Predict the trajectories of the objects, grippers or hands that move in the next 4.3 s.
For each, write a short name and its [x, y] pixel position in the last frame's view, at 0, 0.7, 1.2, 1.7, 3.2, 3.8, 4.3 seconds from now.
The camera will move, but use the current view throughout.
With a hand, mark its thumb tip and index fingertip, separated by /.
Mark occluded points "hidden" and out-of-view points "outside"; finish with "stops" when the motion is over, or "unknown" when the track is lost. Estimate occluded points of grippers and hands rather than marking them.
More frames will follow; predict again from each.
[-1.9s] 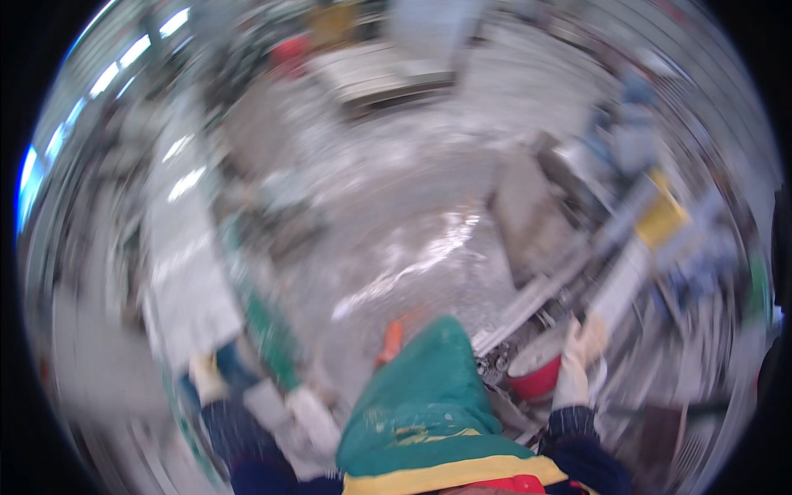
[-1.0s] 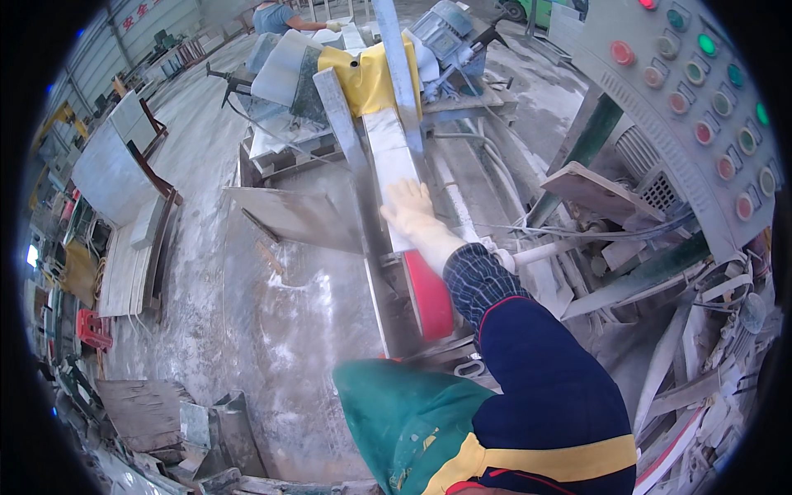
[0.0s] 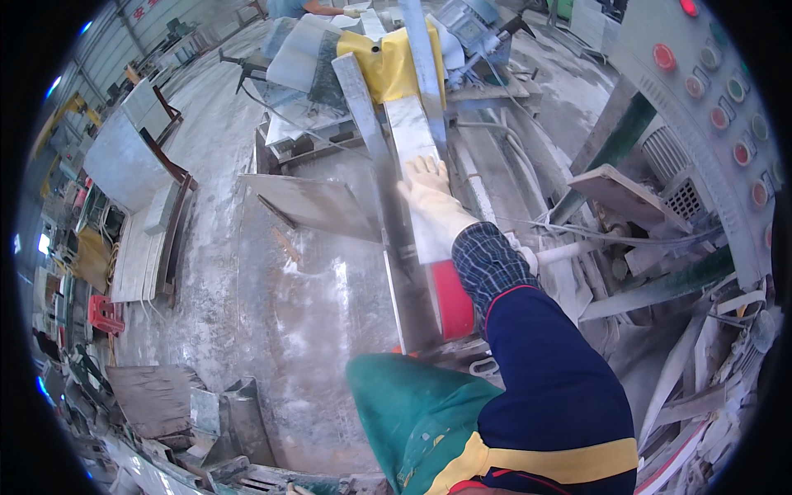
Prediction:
white rectangular marble tile: [431, 214] [409, 227] [414, 231] [420, 243] [297, 319] outside outside
left hand: [298, 486]/[291, 484] [307, 443]/[296, 445] [305, 424]/[295, 425] [308, 445]/[300, 445] [298, 374]/[297, 352] outside/[278, 494] outside
right hand: [400, 186]/[407, 164] [388, 214]/[397, 187] [390, 219]/[399, 190] [398, 221]/[402, 194] [349, 326]/[297, 289] [287, 472]/[258, 486] [381, 212]/[367, 196]

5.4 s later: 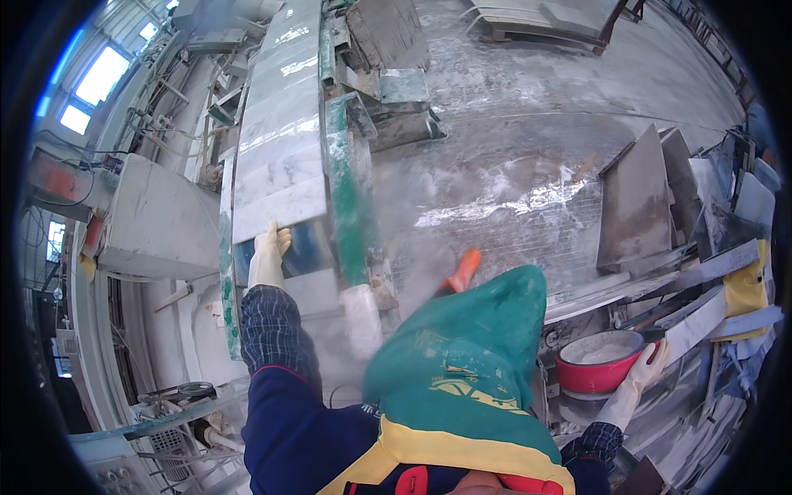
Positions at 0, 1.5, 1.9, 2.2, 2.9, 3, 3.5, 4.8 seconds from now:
white rectangular marble tile: [691, 328] [689, 328] [682, 330] [676, 331] [672, 333] [671, 335] [661, 349] [640, 359]
left hand: [273, 220]/[280, 227] [373, 208]/[371, 188] [369, 208]/[370, 193] [364, 209]/[369, 195] [371, 207]/[373, 197] [371, 208]/[373, 197] [364, 206]/[366, 193] [361, 206]/[362, 194]
right hand: [652, 345]/[663, 340] [668, 325]/[680, 327] [674, 323]/[686, 323] [676, 322]/[688, 322] [671, 325]/[682, 326] [670, 326]/[681, 327] [662, 328]/[673, 331] [651, 328]/[667, 332]

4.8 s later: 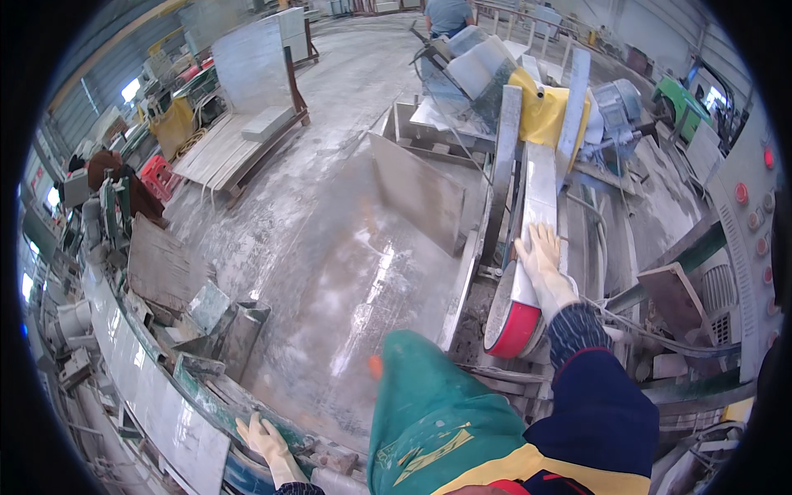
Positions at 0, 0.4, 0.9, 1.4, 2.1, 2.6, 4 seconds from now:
white rectangular marble tile: [538, 266] [536, 250] [510, 225] [226, 453] [231, 482] [230, 479] [223, 477]
left hand: [262, 424]/[255, 416] [271, 417]/[261, 410] [271, 409]/[263, 404] [265, 418]/[258, 409] [244, 482]/[239, 486] [239, 477]/[236, 480] [236, 483]/[250, 488]
right hand: [517, 243]/[531, 225] [521, 271]/[549, 246] [513, 245]/[522, 214] [297, 415]/[259, 415] [482, 220]/[479, 203] [521, 233]/[524, 212] [522, 228]/[528, 209]

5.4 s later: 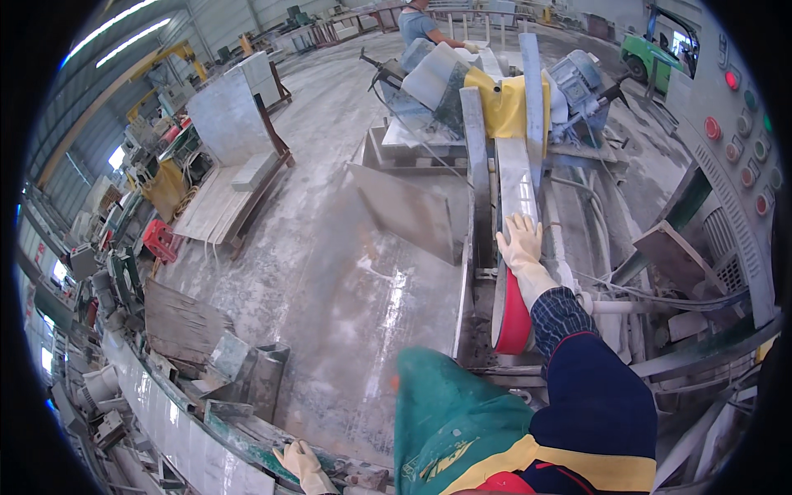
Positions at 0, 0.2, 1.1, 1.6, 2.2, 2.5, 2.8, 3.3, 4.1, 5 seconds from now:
white rectangular marble tile: [521, 223] [521, 225] [522, 240] [521, 244] [520, 240] [524, 231] [524, 230] [524, 221] [268, 491] outside
left hand: [300, 442]/[303, 447] [301, 444]/[303, 448] [301, 445]/[304, 452] [298, 440]/[302, 449] [296, 441]/[299, 448] [304, 441]/[308, 445] [307, 440]/[311, 443] [305, 435]/[310, 437] [287, 475]/[278, 472] outside
right hand: [499, 236]/[508, 217] [501, 242]/[510, 222] [499, 249]/[511, 230] [501, 256]/[509, 236] [502, 236]/[510, 217] [506, 221]/[514, 206] [512, 249]/[523, 225] [512, 250]/[529, 217] [305, 467]/[269, 476] [510, 201]/[509, 184]

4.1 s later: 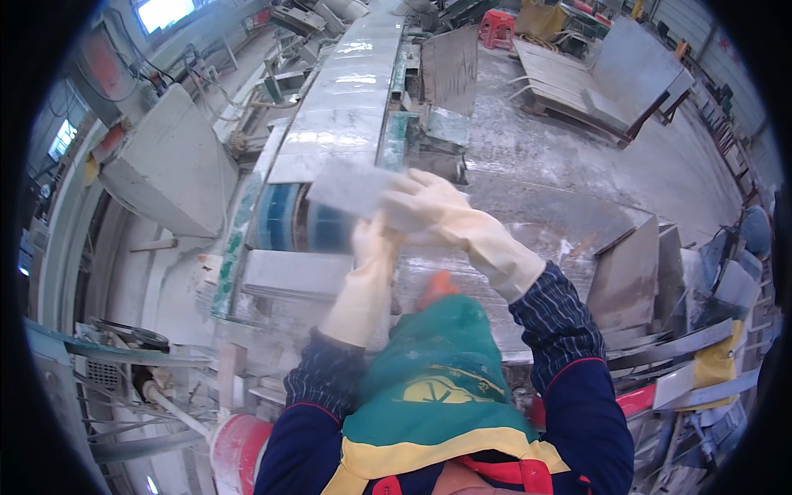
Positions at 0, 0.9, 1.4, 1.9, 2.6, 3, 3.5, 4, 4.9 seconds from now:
white rectangular marble tile: [368, 194] [314, 195] [317, 194] [331, 177] stops
white rectangular marble tile: [673, 385] [673, 385] [673, 385] [665, 389] [659, 390] [659, 391] [657, 392] [664, 388] [639, 396]
left hand: [382, 212]/[379, 201] [312, 202]/[312, 203] [304, 203]/[310, 207] [386, 207]/[391, 190] [398, 222]/[404, 201] [392, 211]/[392, 198] [388, 213]/[396, 205] [399, 214]/[403, 206] [456, 228]/[462, 217]
right hand: [414, 235]/[392, 195] [649, 385]/[660, 381] [640, 415]/[651, 414] [647, 392]/[656, 395] [648, 383]/[654, 390] [644, 379]/[649, 383] [638, 381]/[648, 382] [632, 387]/[645, 385] [621, 370]/[631, 373]

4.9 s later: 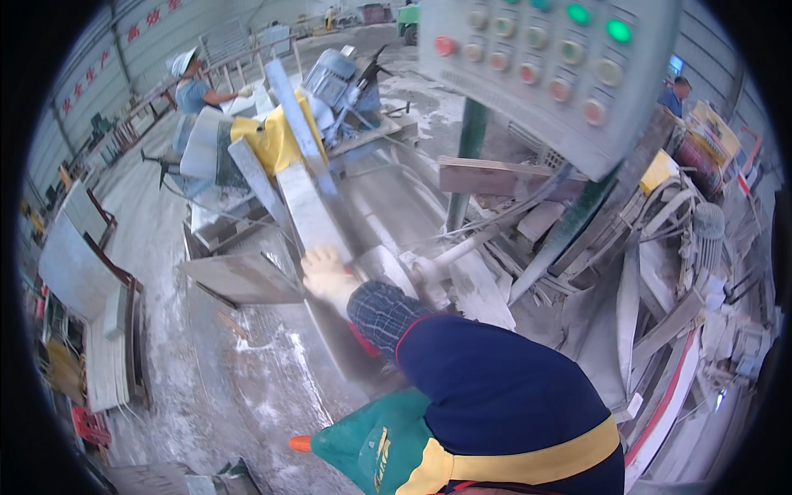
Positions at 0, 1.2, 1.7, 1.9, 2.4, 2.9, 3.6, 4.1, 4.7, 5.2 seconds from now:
white rectangular marble tile: [322, 241] [330, 250] [326, 254] [325, 256] [323, 262] [324, 276] outside outside stops
left hand: [282, 481]/[270, 480] [271, 479]/[254, 478] outside outside outside outside outside/[250, 492] outside stops
right hand: [308, 277]/[307, 261] [313, 280]/[314, 262] [308, 249]/[306, 229] [306, 239]/[304, 221] [320, 265]/[315, 239] [338, 282]/[342, 243] [257, 468]/[216, 469] [258, 483]/[233, 488] [309, 221]/[305, 206] [323, 233]/[318, 217]

